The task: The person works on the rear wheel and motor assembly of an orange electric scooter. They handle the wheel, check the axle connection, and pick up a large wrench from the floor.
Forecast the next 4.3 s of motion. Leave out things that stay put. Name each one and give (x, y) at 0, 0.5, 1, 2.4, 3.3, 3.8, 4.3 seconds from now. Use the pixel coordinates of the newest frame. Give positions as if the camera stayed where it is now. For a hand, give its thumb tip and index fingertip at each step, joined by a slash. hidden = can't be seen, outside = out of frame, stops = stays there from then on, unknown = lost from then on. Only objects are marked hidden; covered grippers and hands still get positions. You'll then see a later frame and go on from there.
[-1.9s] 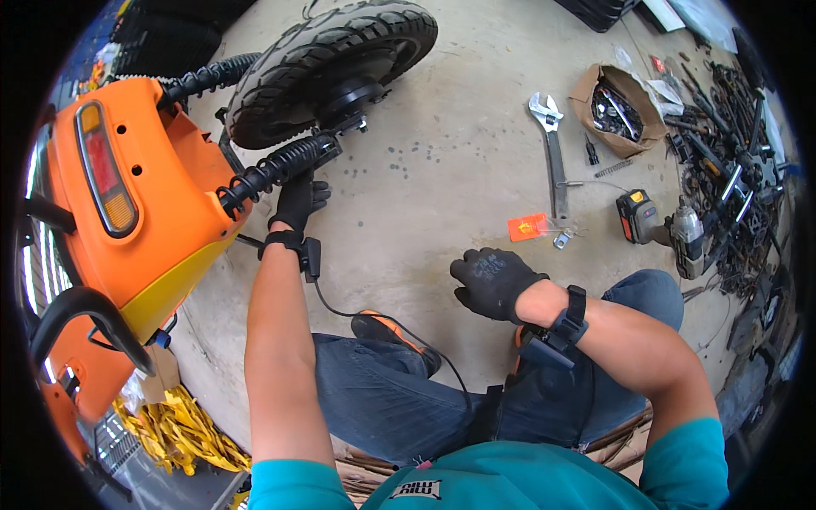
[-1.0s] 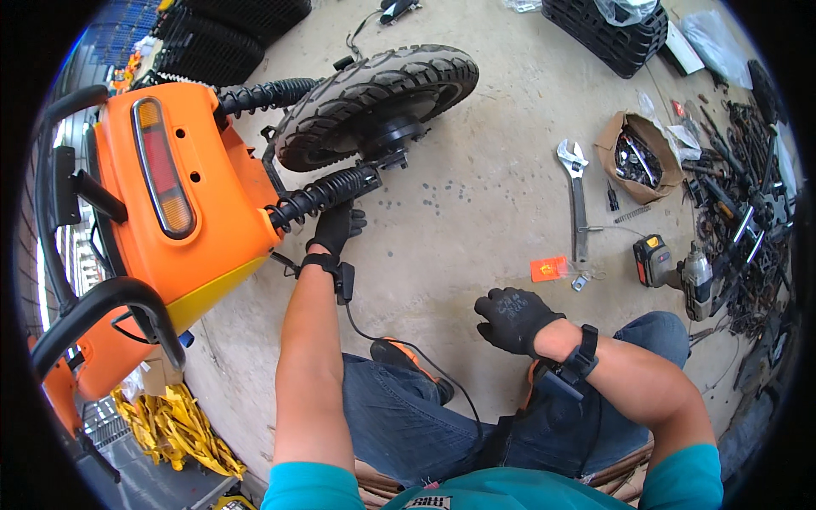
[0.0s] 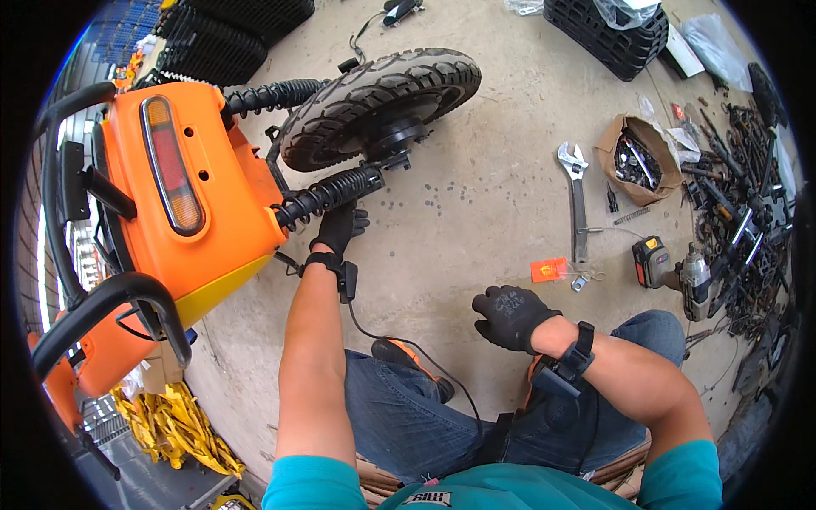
left hand: (351, 193)/(360, 199) (352, 192)/(361, 200) (352, 192)/(361, 200) (347, 189)/(354, 196) (338, 194)/(344, 200) stops

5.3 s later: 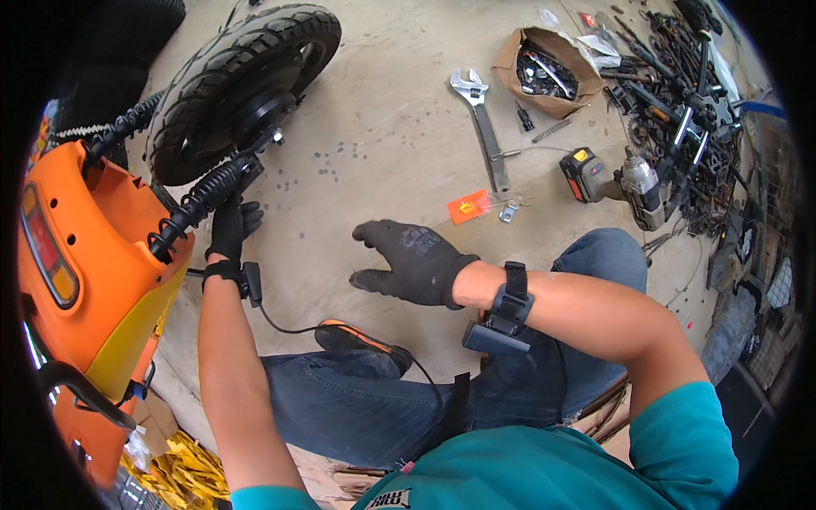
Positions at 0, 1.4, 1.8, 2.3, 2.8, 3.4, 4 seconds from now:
right hand: (361, 279)/(365, 237) (395, 255)/(367, 217) (378, 260)/(368, 214) (385, 257)/(368, 215) (386, 263)/(373, 256) stops

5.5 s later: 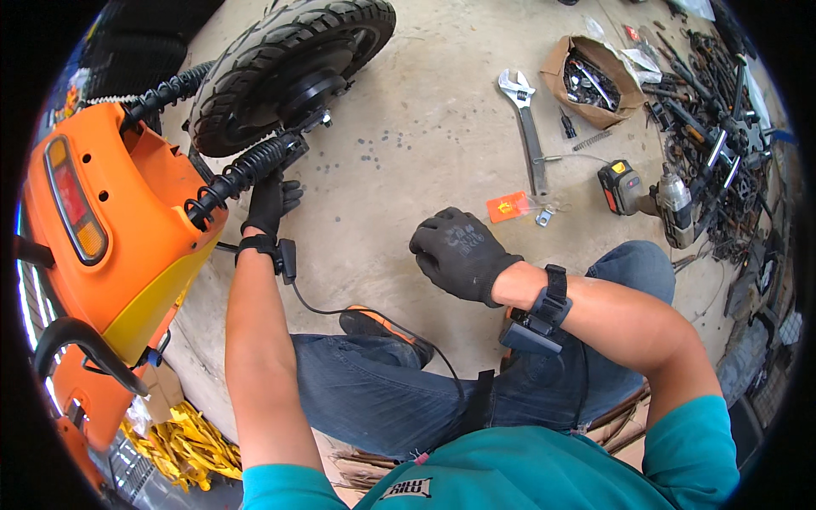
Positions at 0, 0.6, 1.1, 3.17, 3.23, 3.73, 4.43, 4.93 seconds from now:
left hand: (276, 163)/(284, 173) (276, 164)/(284, 173) (277, 164)/(285, 173) (277, 261)/(286, 256) (260, 271)/(266, 265) (202, 358)/(160, 366) (203, 333)/(144, 352) (206, 333)/(147, 346)
right hand: (422, 255)/(424, 251) (433, 273)/(435, 265) unknown

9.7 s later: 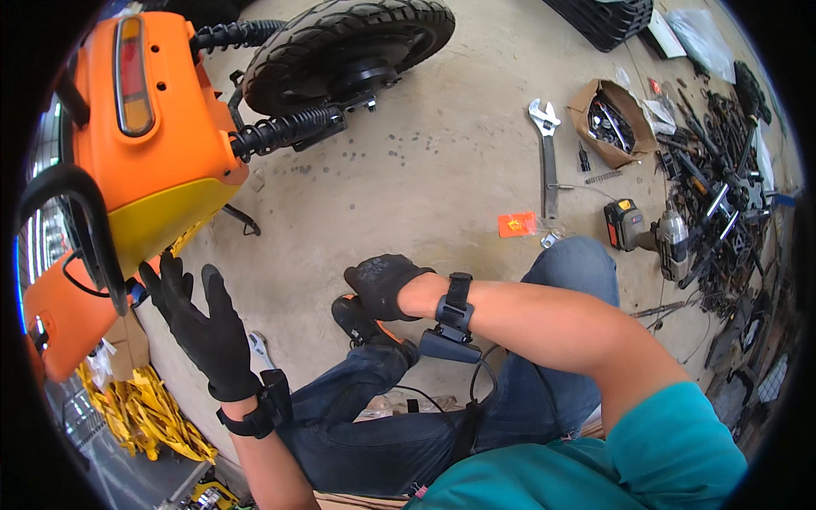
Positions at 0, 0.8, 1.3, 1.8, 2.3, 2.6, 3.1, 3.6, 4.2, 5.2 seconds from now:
left hand: (206, 271)/(166, 251) (322, 325)/(299, 284) (342, 329)/(316, 287) (343, 328)/(318, 286) (336, 330)/(315, 290) (331, 329)/(313, 287) (335, 324)/(315, 280) (336, 322)/(317, 280) (332, 305)/(313, 261) (336, 193)/(330, 182)
right hand: (362, 308)/(366, 292) (371, 301)/(375, 284) (382, 298)/(387, 282) (378, 297)/(383, 282) (372, 304)/(374, 286) (366, 307)/(369, 293) (372, 311)/(368, 298) (371, 312)/(369, 295) (351, 298)/(356, 283) (353, 212)/(353, 206)

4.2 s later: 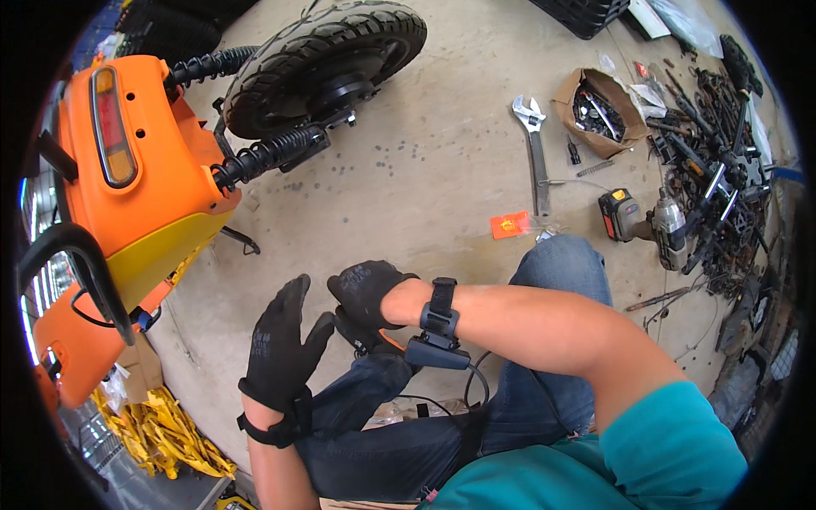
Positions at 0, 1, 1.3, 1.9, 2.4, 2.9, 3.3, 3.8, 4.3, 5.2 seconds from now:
left hand: (327, 321)/(305, 280) (326, 210)/(319, 199) (353, 178)/(344, 178) (309, 169)/(288, 163) (316, 176)/(293, 157) (318, 179)/(295, 153) (330, 193)/(300, 160) (351, 154)/(334, 113) (364, 137)/(326, 97) (350, 122)/(310, 85)
right hand: (346, 312)/(351, 297) (337, 231)/(337, 224) (351, 242)/(353, 232) (365, 243)/(366, 235) (356, 248)/(355, 244) (351, 253)/(359, 241) (353, 248)/(358, 238) (357, 239)/(365, 227) (369, 229)/(378, 220) (364, 235)/(371, 227)

